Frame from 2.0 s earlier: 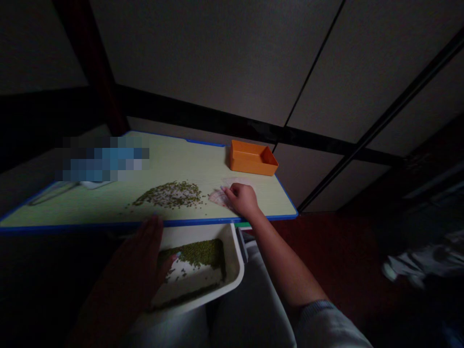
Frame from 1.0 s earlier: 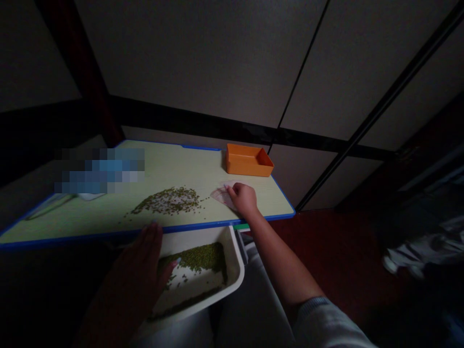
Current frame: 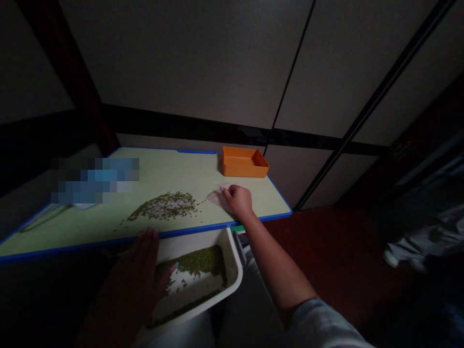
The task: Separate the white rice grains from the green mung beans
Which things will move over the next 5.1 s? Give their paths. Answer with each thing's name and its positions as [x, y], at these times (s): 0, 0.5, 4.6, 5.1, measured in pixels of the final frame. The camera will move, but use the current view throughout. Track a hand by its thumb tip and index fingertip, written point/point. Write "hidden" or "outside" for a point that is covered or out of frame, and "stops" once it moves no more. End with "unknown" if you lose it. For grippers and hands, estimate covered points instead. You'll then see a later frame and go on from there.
clear plastic scraper: [216, 197] [221, 193] [249, 186] [247, 186]
right hand: [223, 188]/[227, 198] [227, 186]/[231, 194] [255, 176]/[255, 183] [253, 174]/[254, 183]

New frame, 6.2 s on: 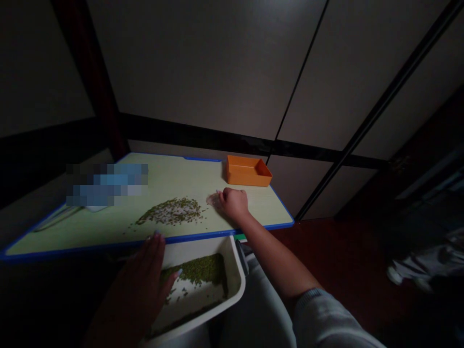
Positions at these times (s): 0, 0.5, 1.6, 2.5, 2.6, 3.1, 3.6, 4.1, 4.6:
clear plastic scraper: [214, 200] [207, 201] [221, 215] [215, 222] [215, 222] [214, 223] [215, 220] [216, 216] [228, 208]
right hand: [219, 191]/[224, 198] [208, 195]/[215, 199] [224, 206]/[230, 213] [216, 213]/[225, 220] [216, 214]/[225, 220] [216, 215]/[226, 221] [215, 212]/[224, 220] [218, 207]/[224, 214] [234, 199]/[238, 208]

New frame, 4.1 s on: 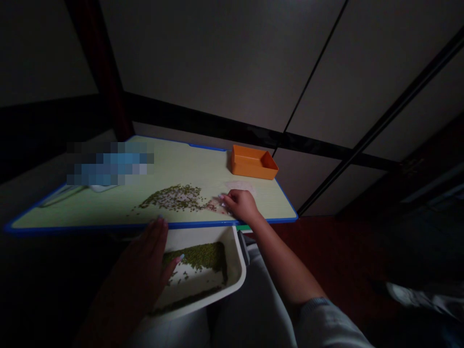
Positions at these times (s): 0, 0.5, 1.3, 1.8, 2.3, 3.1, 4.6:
clear plastic scraper: [218, 205] [231, 198] [220, 189] [211, 198] [233, 199] [236, 206] [236, 203]
right hand: [221, 196]/[227, 204] [237, 190]/[241, 199] [225, 182]/[231, 188] [211, 190]/[219, 194] [237, 191]/[243, 200] [239, 198]/[246, 207] [239, 196]/[246, 205]

